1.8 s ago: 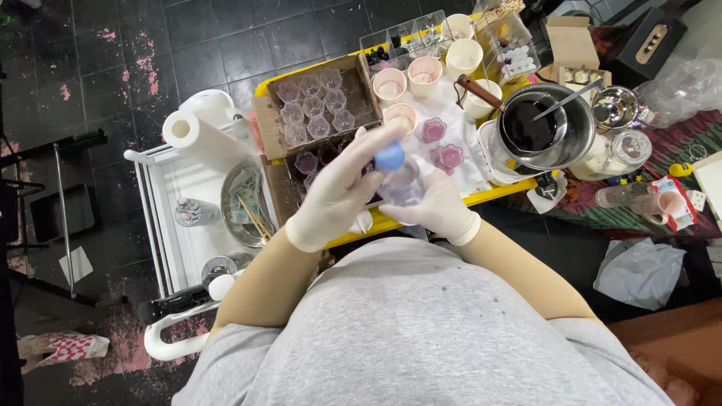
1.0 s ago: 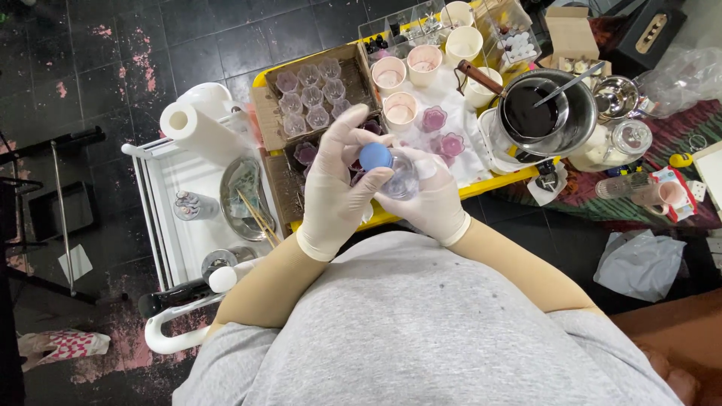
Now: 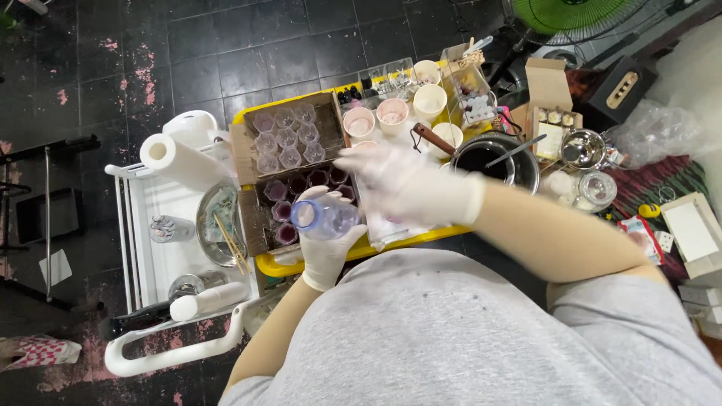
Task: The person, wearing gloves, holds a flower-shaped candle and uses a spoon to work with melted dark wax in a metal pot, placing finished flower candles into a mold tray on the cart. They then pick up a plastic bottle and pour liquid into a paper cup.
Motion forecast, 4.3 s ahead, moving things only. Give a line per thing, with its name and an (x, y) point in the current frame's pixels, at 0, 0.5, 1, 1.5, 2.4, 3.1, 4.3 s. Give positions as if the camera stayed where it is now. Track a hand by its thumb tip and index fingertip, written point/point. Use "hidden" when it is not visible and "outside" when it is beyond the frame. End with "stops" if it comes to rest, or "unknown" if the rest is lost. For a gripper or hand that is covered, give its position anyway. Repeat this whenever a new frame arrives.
clear plastic bottle: (327, 219) (301, 236) (303, 232) (303, 222) (376, 200) (410, 193) (423, 189)
white paper cup: (430, 101) (419, 98) (421, 98) (420, 93) (470, 185) (480, 210) (482, 214)
left hand: (367, 230)/(326, 191) (335, 237)/(302, 216) (336, 233)/(304, 214) (337, 224)/(304, 206) (386, 215)/(364, 185) (366, 182)/(389, 163) (379, 169)/(411, 152)
right hand: (368, 206)/(342, 167) (427, 108)/(433, 99) (432, 110)/(430, 110) (438, 102)/(438, 100) (451, 215)/(500, 138) (454, 228)/(477, 176) (454, 236)/(482, 183)

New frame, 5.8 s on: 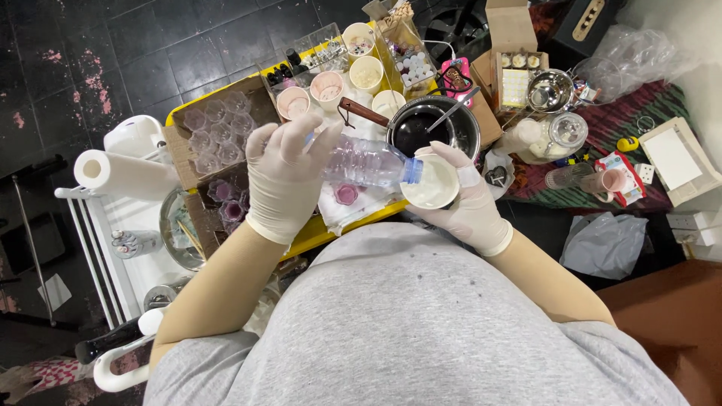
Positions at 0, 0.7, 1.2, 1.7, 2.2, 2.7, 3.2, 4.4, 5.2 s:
clear plastic bottle: (363, 162) (353, 176) (340, 184) (340, 187) (341, 187) (339, 189) (338, 191) (336, 196) (337, 198)
blue bottle cap: (309, 138) (309, 170) (296, 179) (297, 183) (297, 183) (297, 186) hidden hidden hidden
white paper cup: (430, 183) (509, 162) (511, 150) (507, 151) (504, 151) (502, 150) (501, 148) (484, 141) (488, 147)
left hand: (319, 147)/(340, 127) (358, 193)/(339, 157) (343, 197)/(323, 167) (343, 202)/(324, 169) (343, 203)/(323, 170) (345, 204)/(325, 171) (343, 203)/(323, 173) (343, 210)/(320, 178) (344, 213)/(321, 181)
right hand: (410, 212)/(430, 147) (483, 185)/(521, 128) (490, 173)/(520, 116) (489, 174)/(510, 116) (488, 173)/(506, 116) (488, 172)/(500, 114) (493, 168)/(497, 110) (495, 162)/(477, 78) (486, 150)/(433, 110)

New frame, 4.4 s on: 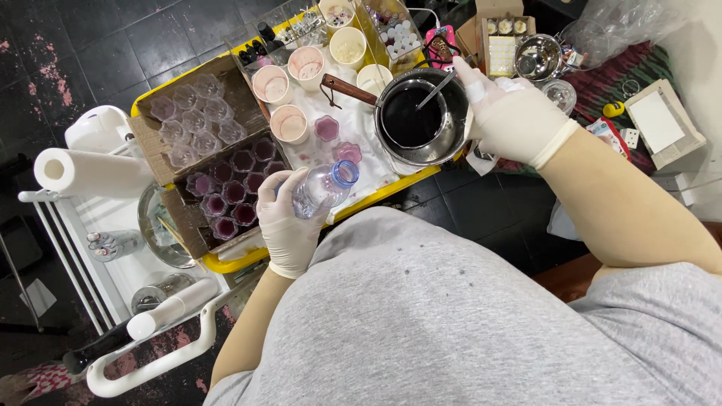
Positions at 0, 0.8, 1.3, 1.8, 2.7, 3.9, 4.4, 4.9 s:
clear plastic bottle: (323, 189) (324, 192) (350, 173) (384, 147) (392, 98) (311, 200) (297, 197) (303, 199)
blue bottle cap: hidden hidden (299, 170) (331, 162) (421, 137) hidden hidden hidden
white paper cup: (473, 122) (478, 129) (482, 133) (446, 168) (438, 175) (475, 146) stops
left hand: (330, 203)/(304, 172) (332, 207)/(305, 174) (334, 184)/(323, 149) (338, 135)/(357, 115) (426, 122)/(433, 121) (323, 216)/(310, 181) (317, 210)/(291, 180) (323, 213)/(296, 182)
right hand: (485, 143)/(463, 55) (476, 131)/(419, 92) (460, 160)/(502, 84) (428, 198)/(443, 137) (422, 209)/(436, 140) (462, 168)/(485, 115) (462, 167)/(479, 118) (464, 167)/(471, 119)

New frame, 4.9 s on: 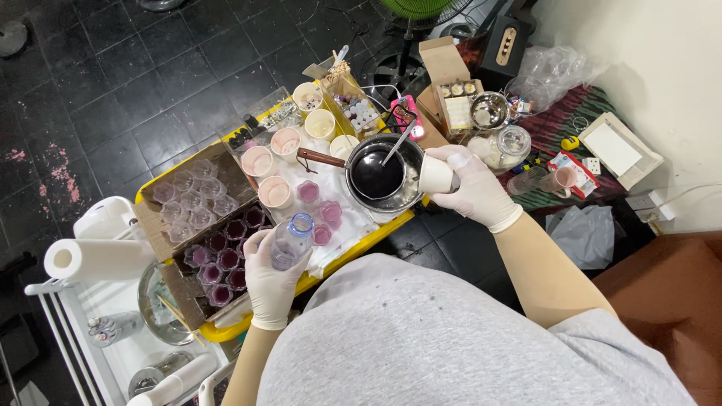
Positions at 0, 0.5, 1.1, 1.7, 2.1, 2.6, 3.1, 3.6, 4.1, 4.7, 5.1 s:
clear plastic bottle: (291, 242) (300, 243) (298, 245) (290, 256) (292, 257) (287, 256) (253, 258) (268, 269) (235, 280) (255, 267) (280, 275)
blue bottle cap: hidden hidden hidden hidden hidden hidden (275, 252) (283, 270) (290, 260) (297, 249) (284, 245)
white paper cup: (437, 176) (431, 174) (444, 129) (345, 98) (325, 96) (326, 101) (318, 126) stops
left hand: (310, 254)/(284, 228) (317, 256)/(289, 230) (317, 255)/(288, 233) (310, 260)/(278, 245) (312, 260)/(277, 248) (309, 258)/(277, 246) (301, 272)/(278, 233) (310, 309)/(300, 261) (274, 325)/(268, 269) (284, 313)/(291, 269) (288, 300)/(270, 267)
right hand: (433, 197)/(431, 155) (437, 195)/(420, 156) (437, 156)/(443, 97) (348, 117)/(340, 80) (339, 110)/(323, 78) (349, 116)/(313, 72) (324, 212)/(300, 197) (303, 263)/(283, 263) (310, 277)/(271, 278) (298, 248)/(287, 239) (292, 240)/(283, 234)

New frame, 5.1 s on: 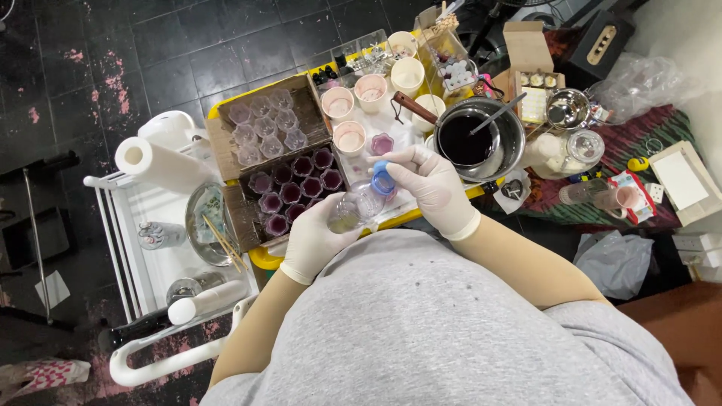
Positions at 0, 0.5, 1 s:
clear plastic bottle: (358, 205) (352, 218) (338, 225)
blue bottle cap: (382, 171) (381, 192) (369, 199)
left hand: (362, 230)/(349, 196) (349, 254)/(347, 218) (331, 272)/(345, 235)
right hand: (393, 167)/(383, 161) (389, 210)/(374, 184) (372, 223)/(361, 192)

